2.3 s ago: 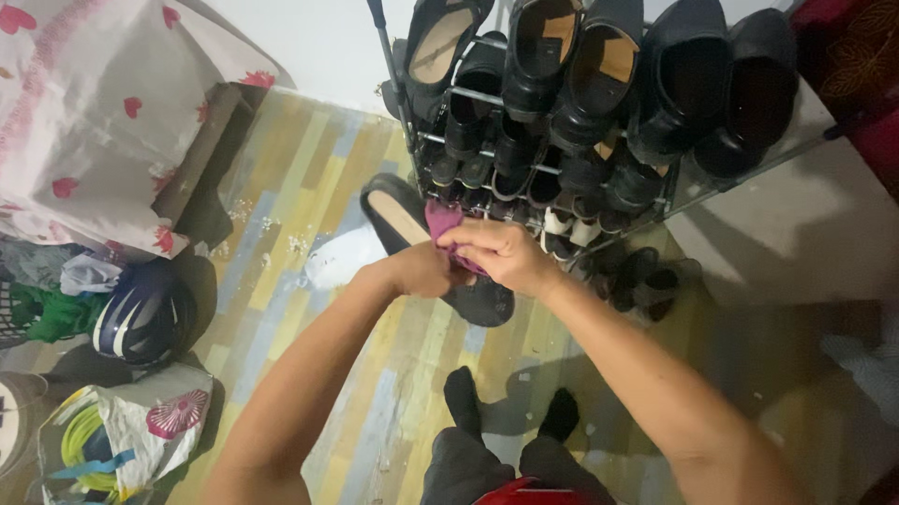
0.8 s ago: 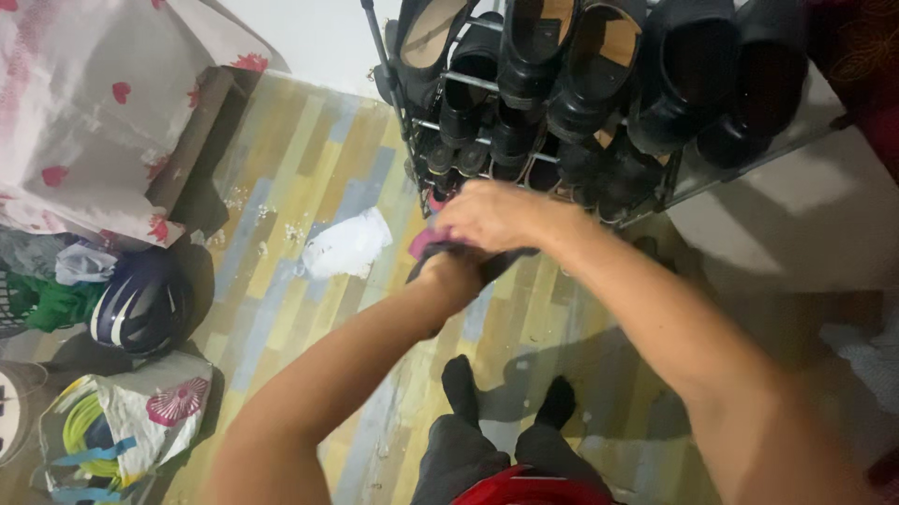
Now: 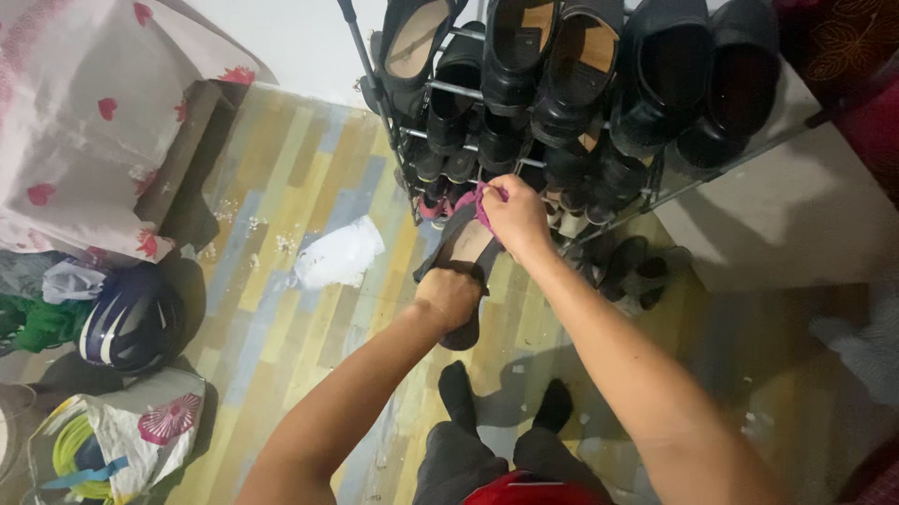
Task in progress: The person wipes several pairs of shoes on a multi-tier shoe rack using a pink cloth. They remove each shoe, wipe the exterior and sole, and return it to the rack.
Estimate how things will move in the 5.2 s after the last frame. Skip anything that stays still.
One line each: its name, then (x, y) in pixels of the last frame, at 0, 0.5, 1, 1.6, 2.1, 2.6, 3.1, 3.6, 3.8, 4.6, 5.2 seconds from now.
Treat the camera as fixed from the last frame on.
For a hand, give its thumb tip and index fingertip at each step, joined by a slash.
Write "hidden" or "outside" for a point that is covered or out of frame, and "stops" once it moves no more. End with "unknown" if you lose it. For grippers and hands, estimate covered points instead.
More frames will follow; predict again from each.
pink cloth: (485, 205) (500, 233) (489, 233) (534, 165) (575, 159) (566, 173) (566, 183) (563, 180) (608, 163) (656, 222) (662, 214)
black flat shoe with beige insole: (461, 267) (384, 224) (475, 106) (489, 68) (551, 56) (554, 69) (556, 85) (556, 81) (573, 93) stops
black flat shoe with beige insole: (416, 42) (416, 42) (416, 42) (416, 42) (484, 70) (493, 58) (492, 70) (492, 66) (506, 78) stops
black loafer with tan lining: (577, 70) (577, 70) (577, 70) (577, 70) (577, 70) (577, 70) (577, 70) (577, 70) (577, 70) (717, 102) (718, 106)
left hand: (464, 303)/(463, 301) (430, 224)/(419, 230) (432, 98)/(454, 87) (368, 67)/(370, 68) (462, 64)/(459, 31) (463, 45)/(458, 50) (462, 67)/(455, 61) (458, 71)/(458, 61) (426, 87)/(429, 90) (569, 149)/(576, 87) (571, 145)/(578, 105)
right hand: (488, 187)/(491, 188) (496, 211)/(486, 206) (481, 199)/(492, 157) (528, 57)/(548, 65) (578, 71)/(594, 82) (583, 95)/(617, 58) (574, 98)/(607, 73) (539, 103)/(575, 88) (579, 94)/(609, 98) (654, 135)/(667, 137) (646, 115)/(679, 136)

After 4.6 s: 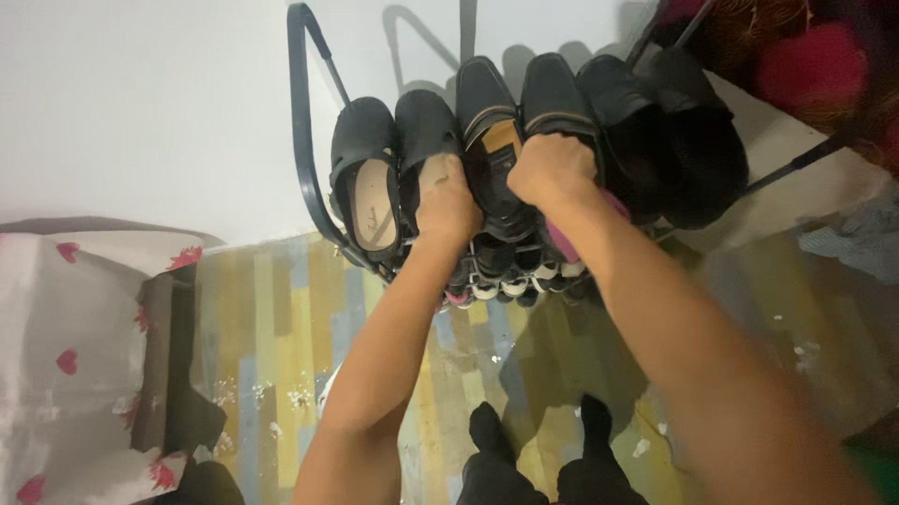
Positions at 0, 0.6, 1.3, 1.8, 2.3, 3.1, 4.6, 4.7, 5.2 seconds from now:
pink cloth: (569, 236) (570, 227) (599, 314) (682, 302) (668, 259) (677, 260) (622, 392) (610, 386) (584, 370)
black loafer with tan lining: (559, 126) (562, 126) (599, 145) (567, 151) (543, 160) (558, 181) hidden hidden hidden
left hand: (467, 205)/(447, 153) (468, 200)/(458, 164) (528, 245)/(515, 202) (565, 243)/(551, 184) (553, 212)/(546, 183) (597, 258)/(602, 217) (651, 427)/(638, 411) (631, 410)/(626, 403) (568, 373)/(563, 359)
right hand: (528, 168)/(540, 163) (513, 155)/(550, 157) (557, 282)/(572, 272) (656, 258)/(668, 201) (663, 214)/(679, 189) (677, 219)/(694, 181) (628, 415)/(608, 381) (616, 394)/(599, 376) (581, 360)/(564, 364)

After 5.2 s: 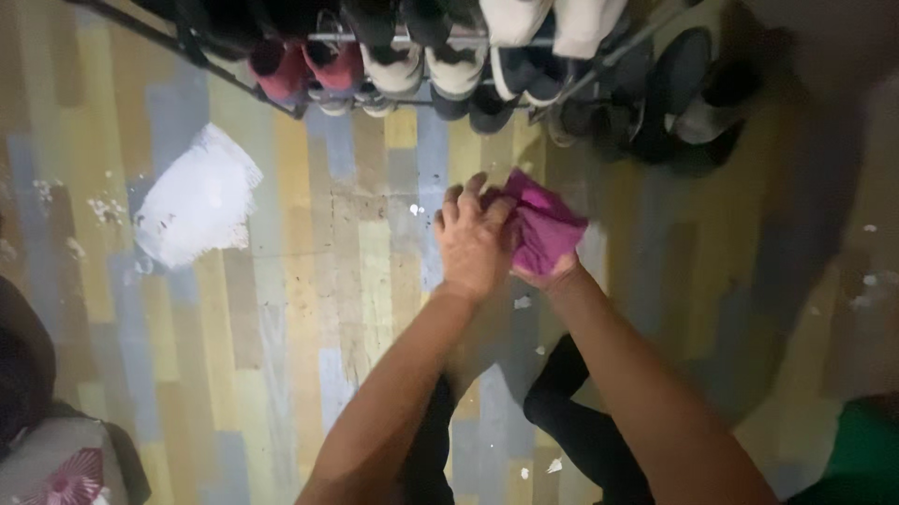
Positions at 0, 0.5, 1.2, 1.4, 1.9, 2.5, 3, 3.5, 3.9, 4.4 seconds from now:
pink cloth: (541, 224) (520, 219) (490, 174) (492, 176) (477, 172) (475, 163) (488, 201) (550, 314) (609, 358) (722, 426)
dark round-heeled shoe: (449, 105) (449, 105) (433, 136) (439, 140) (439, 140) (441, 136) (473, 159) stops
dark round-heeled shoe: (489, 112) (489, 112) (489, 112) (453, 136) (452, 140) (467, 138) (489, 117) stops
left hand: (512, 227)/(509, 201) (439, 167)/(442, 133) (445, 141)/(443, 125) (393, 141)/(373, 118) (387, 140)/(367, 114) (422, 138)/(419, 127) (436, 210)/(419, 190) (538, 291)/(520, 280) (600, 360)/(589, 350) (741, 407)/(710, 385)
right hand: (539, 207)/(508, 209) (548, 199)/(515, 198) (484, 167)/(513, 128) (483, 170)/(498, 120) (478, 155)/(480, 138) (477, 149)/(476, 137) (482, 177)/(491, 166) (552, 289)/(549, 264) (602, 354)/(620, 335) (779, 384)/(745, 377)

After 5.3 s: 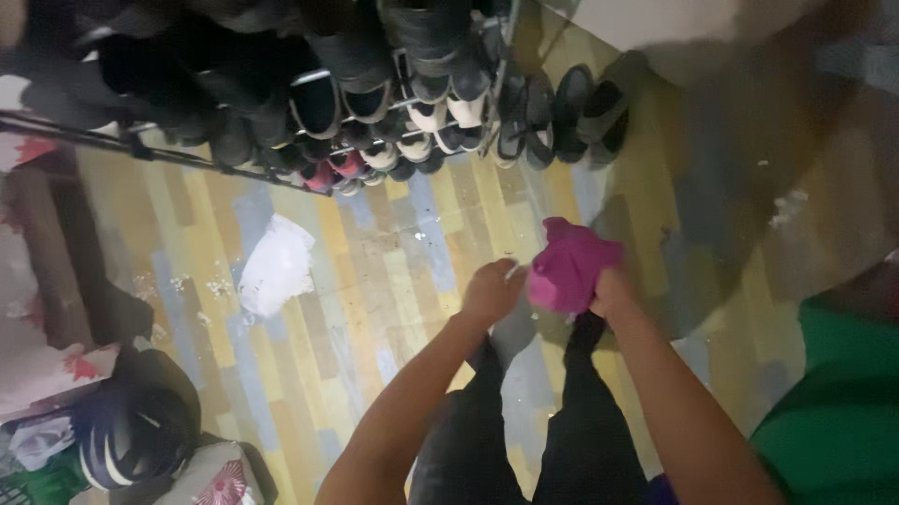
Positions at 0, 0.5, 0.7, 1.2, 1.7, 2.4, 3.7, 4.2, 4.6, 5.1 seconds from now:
pink cloth: (570, 267) (563, 227) (567, 219) (575, 213) (523, 211) (303, 276) (131, 336) (182, 288) (128, 324) (190, 338)
black leather slip-on shoe: (539, 123) (539, 123) (539, 123) (538, 137) (545, 156) outside outside outside outside outside
left hand: (524, 270)/(511, 262) (479, 248)/(473, 249) (492, 219)/(489, 216) (506, 174)/(510, 153) (493, 267)/(488, 266) (272, 304)/(301, 285) (115, 396)/(154, 317) (193, 349)/(206, 316) (218, 301)/(200, 277) (250, 303)/(203, 287)
right hand: (577, 244)/(565, 239) (577, 226)/(571, 220) (574, 225)/(570, 225) (576, 225)/(575, 209) (517, 236)/(520, 205) (315, 307)/(297, 281) (99, 378)/(40, 334) (136, 277)/(118, 262) (102, 409)/(45, 400) (131, 382)/(105, 371)

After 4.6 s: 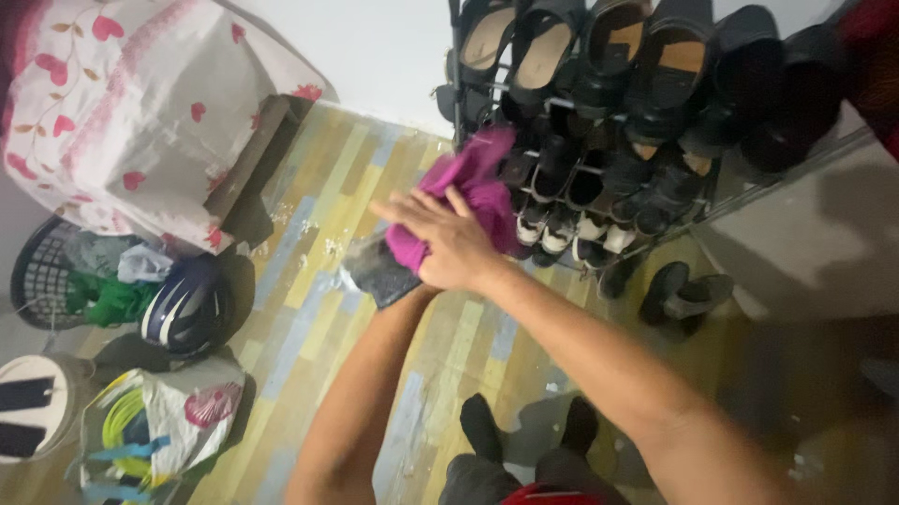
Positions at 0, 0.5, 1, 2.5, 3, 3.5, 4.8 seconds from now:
pink cloth: (461, 201) (468, 235) (510, 190) (461, 256) (502, 188) (491, 225) (473, 236)
black leather slip-on shoe: (393, 267) (403, 271) (425, 255) (431, 152) (452, 193) (416, 261) (445, 216)
left hand: (462, 233)/(456, 213) (471, 250)/(456, 220) (452, 230)/(469, 216) (415, 161)/(435, 148) (453, 212)/(471, 206) (489, 256)/(497, 242) (412, 199)/(459, 188)
right hand: (403, 237)/(392, 209) (424, 235)/(410, 220) (523, 144)/(491, 149) (458, 271)/(445, 244) (496, 168)/(512, 124) (476, 205)/(470, 171) (455, 257)/(460, 214)

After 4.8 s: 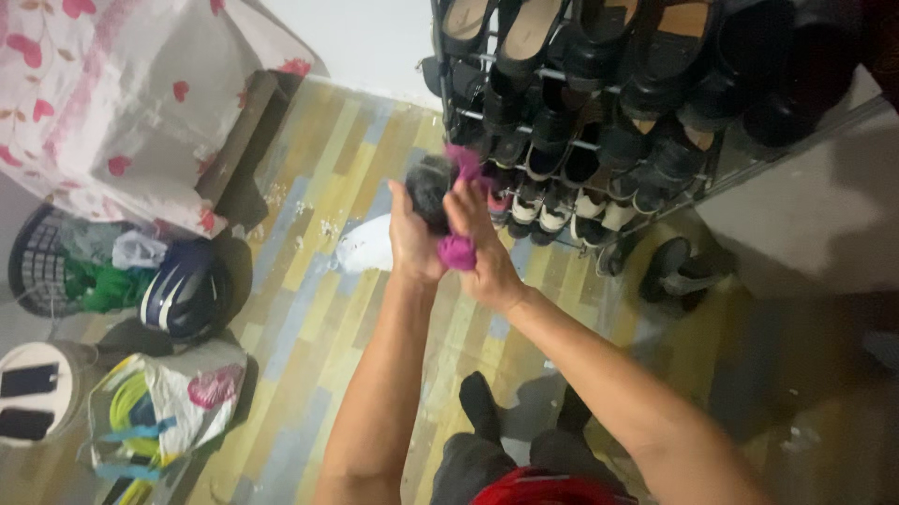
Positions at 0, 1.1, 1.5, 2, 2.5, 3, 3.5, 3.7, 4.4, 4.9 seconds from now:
pink cloth: (461, 217) (481, 213) (499, 250) (473, 246) (598, 359) (655, 359) (657, 371) (644, 379) (668, 384) (657, 364)
black leather slip-on shoe: (431, 196) (407, 248) (409, 247) (503, 309) (557, 323) (608, 289) (626, 272) (625, 269) (637, 261) (637, 261)
black leather slip-on shoe: (663, 269) (663, 269) (663, 269) (663, 269) (663, 269) (663, 269) (663, 269) (663, 269) (697, 292) (640, 320)
left hand: (397, 179)/(446, 167) (421, 191)/(449, 210) (553, 308)/(502, 295) (578, 396)/(539, 381) (584, 376)/(561, 367) (582, 336)/(575, 331) (602, 291)/(602, 290) (606, 270)/(607, 265) (682, 325)/(693, 309) (596, 346)/(607, 341)
right hand: (443, 240)/(446, 194) (455, 247)/(445, 205) (482, 258)/(452, 212) (453, 236)/(435, 216) (606, 354)/(587, 351) (673, 359)/(659, 355) (662, 380)/(656, 378) (656, 393)/(652, 397) (680, 397)/(671, 395) (659, 358)/(654, 355)

